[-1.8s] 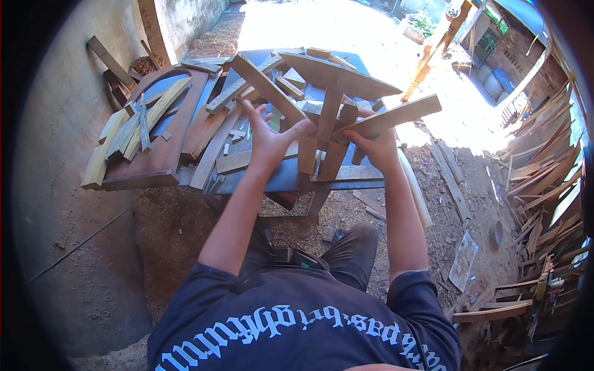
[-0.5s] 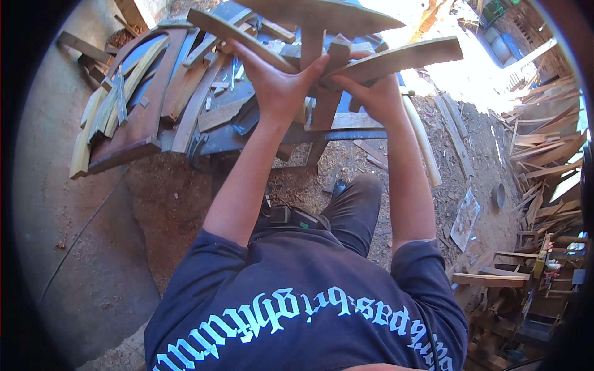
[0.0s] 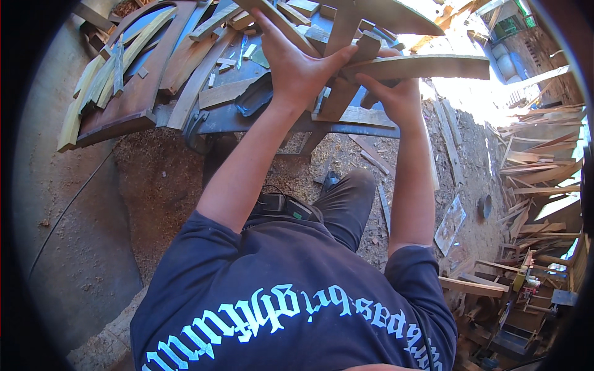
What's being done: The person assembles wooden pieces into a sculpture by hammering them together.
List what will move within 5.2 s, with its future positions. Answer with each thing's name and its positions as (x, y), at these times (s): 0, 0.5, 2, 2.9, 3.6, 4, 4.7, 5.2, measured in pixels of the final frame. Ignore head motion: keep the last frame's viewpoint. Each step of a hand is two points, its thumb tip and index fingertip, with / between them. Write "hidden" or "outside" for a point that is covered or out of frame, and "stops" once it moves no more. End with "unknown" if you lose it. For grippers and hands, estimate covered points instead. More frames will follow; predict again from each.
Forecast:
wooden block sculpture: (336, 60) (337, 58) (339, 61) (339, 59) (336, 60) (371, 55) (377, 194) (444, 229)
curved pale wooden slat: (418, 67) (417, 64) (414, 73) (419, 69) (415, 77) (440, 87) (400, 215) (406, 210)
left hand: (356, 47)/(261, 6) (354, 54)/(254, 12) (352, 55)/(254, 13) (351, 57)/(255, 14) (342, 79)/(261, 29) (369, 67)/outside (409, 182)/(391, 131) (488, 198)/(486, 169)
right hand: (357, 78)/(367, 56) (354, 76)/(366, 52) (379, 79)/(396, 69) (369, 80)/(392, 68) (361, 88)/(394, 81) (393, 76)/(426, 74) (398, 212)/(403, 222) (438, 219)/(420, 208)

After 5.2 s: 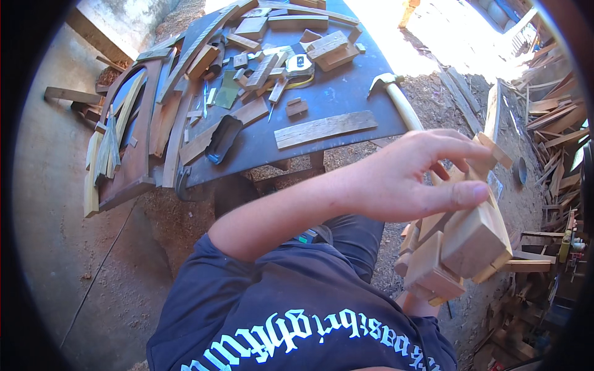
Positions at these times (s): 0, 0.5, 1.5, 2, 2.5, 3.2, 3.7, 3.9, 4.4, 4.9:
wooden block sculpture: (457, 232) (476, 228) (459, 235) (433, 230) (407, 216) (301, 143) (289, 122) stops
curved pale wooden slat: (409, 217) (412, 212) (403, 211) hidden hidden (352, 182) (341, 167) (338, 161) (325, 149) (335, 159)
flat grey weathered plank: (325, 129) (343, 124) (242, 111) (240, 111) stops
flat brown plank: (227, 128) (227, 128) (220, 113) (220, 110) (221, 105) (221, 105) (221, 105) hidden hidden hidden
small black and blue tray: (224, 139) (224, 139) (197, 150) (193, 156) stops
tape measure with yellow strap: (298, 65) (298, 65) (290, 58) (283, 55) (276, 52) stops
left hand: (482, 209)/(485, 156) (330, 151)/(329, 120) (309, 82)/(309, 69) (305, 65)/(302, 64) (286, 109)/(280, 106) (246, 130)/(259, 131) (217, 102)/(223, 107) (224, 108)/(230, 118) (306, 140)/(303, 133) (308, 144)/(307, 134)
right hand: (446, 223)/(423, 214) (447, 204)/(429, 202) (445, 212)/(417, 202) (433, 206)/(405, 194) (413, 202)/(387, 184) (340, 162)/(349, 185) (323, 143)/(332, 168) (324, 150)/(337, 166) (320, 148)/(331, 138) (345, 158)/(347, 145)

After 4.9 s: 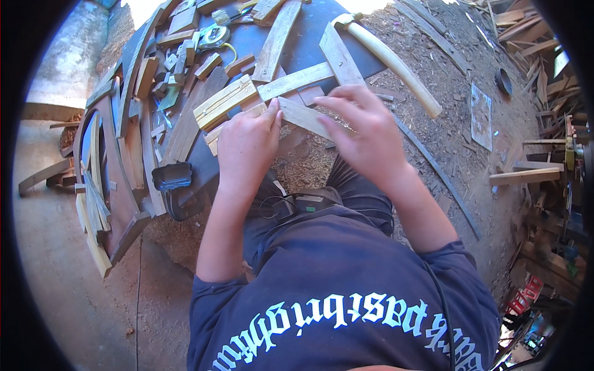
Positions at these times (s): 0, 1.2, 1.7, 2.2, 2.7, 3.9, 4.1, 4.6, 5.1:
curved pale wooden slat: (316, 121) (329, 133) (316, 129) (292, 115) (296, 115) (291, 113) stops
left hand: (281, 115)/(277, 105) (276, 113)/(272, 102) (277, 114)/(270, 109) (234, 132)/(255, 124) (249, 173)/(270, 170) (256, 136)/(267, 116) (260, 136)/(272, 129) (262, 127)/(269, 115) (276, 125)/(279, 111)
right hand: (326, 116)/(323, 102) (381, 151)/(375, 150) (307, 143)/(310, 136) (294, 128)/(292, 118) (302, 127)/(290, 112) (301, 127)/(298, 120) (302, 127)/(300, 123) (300, 126)/(294, 115) (298, 122)/(297, 118)

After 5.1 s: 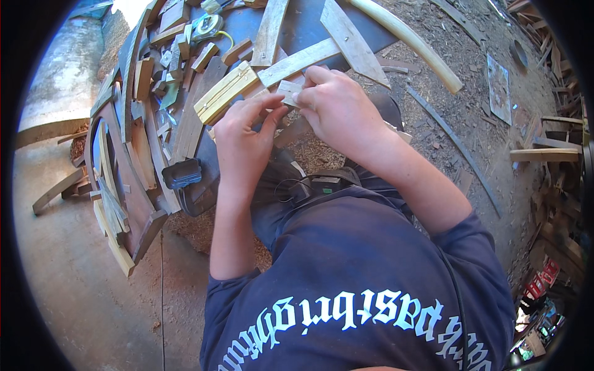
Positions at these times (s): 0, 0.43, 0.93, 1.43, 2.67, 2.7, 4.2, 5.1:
curved pale wooden slat: (297, 96) (294, 96) (295, 95) (298, 93) (353, 119) (350, 119) (312, 108) (330, 100)
claw hammer with wooden handle: (404, 32) (404, 32) (404, 32) (404, 32) (426, 23) (425, 20) (361, 129) (361, 128)
left hand: (282, 112)/(283, 97) (283, 113)/(281, 105) (280, 98)/(275, 93) (284, 92)/(280, 86) (298, 91)/(293, 91) (297, 92)/(292, 92) (298, 110)/(278, 94) (365, 111)/(376, 120)
right hand: (305, 106)/(304, 102) (308, 108)/(306, 107) (302, 106)/(303, 104) (298, 105)/(301, 102) (394, 7)/outside (398, 2)/outside (329, 125)/(311, 80) (328, 125)/(313, 74)

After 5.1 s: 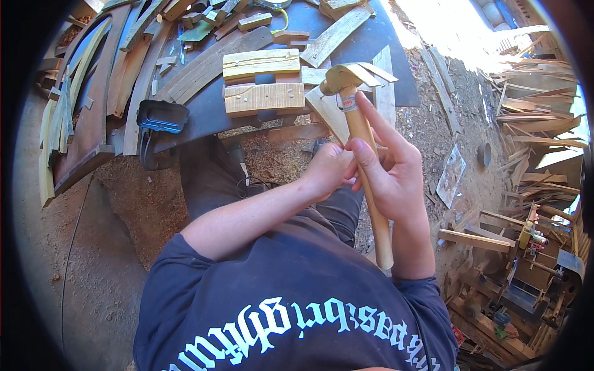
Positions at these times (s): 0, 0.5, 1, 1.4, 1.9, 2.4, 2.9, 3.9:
claw hammer with wooden handle: (365, 158) (362, 158) (359, 165) (360, 163) (359, 161) (380, 152) (375, 153) (411, 141)
left hand: (361, 146)/(365, 157) (358, 143)/(366, 150) (360, 145)/(369, 159) (358, 148)/(366, 160) (360, 147)/(369, 158) (360, 140)/(372, 151) (358, 138)/(372, 150) (354, 133)/(369, 148)
right hand: (352, 142)/(359, 97) (351, 144)/(355, 99) (352, 153)/(361, 111) (352, 153)/(362, 110) (354, 151)/(363, 109) (372, 150)/(384, 101) (371, 149)/(381, 104) (377, 141)/(383, 94)

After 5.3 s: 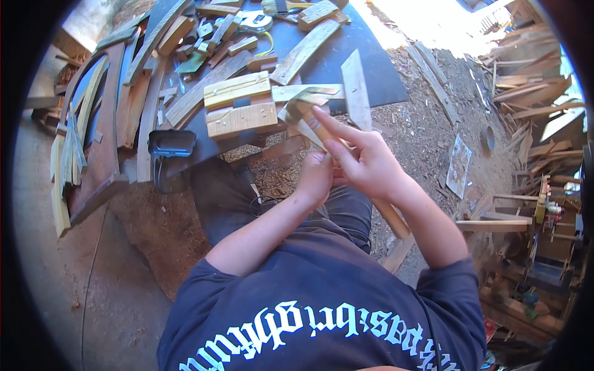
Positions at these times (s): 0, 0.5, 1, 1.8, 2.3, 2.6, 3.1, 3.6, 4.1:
wooden block sculpture: (263, 99) (263, 99) (263, 99) (271, 105) (228, 28) (227, 18) (236, 14) (177, 51) (60, 175)
curved pale wooden slat: (317, 137) (324, 147) (323, 149) (319, 168) hidden hidden hidden hidden hidden
claw hammer with wooden handle: (342, 153) (365, 141) (391, 87) (379, 81) (414, 107) stops
left hand: (336, 146)/(352, 152) (330, 149)/(344, 156) (241, 148)/(258, 64) (231, 153)/(240, 72) (177, 78)/(181, 42) (172, 88)/(190, 56) (175, 113)/(216, 60) (151, 66)/(222, 24) (66, 211)/(79, 131)
right hand: (334, 144)/(319, 113) (348, 124)/(340, 91) (386, 89)/(387, 71) (374, 86)/(377, 68) (369, 78)/(368, 60) (272, 236)/(226, 185) (227, 214)/(170, 179) (315, 81)/(328, 30) (285, 101)/(288, 79)

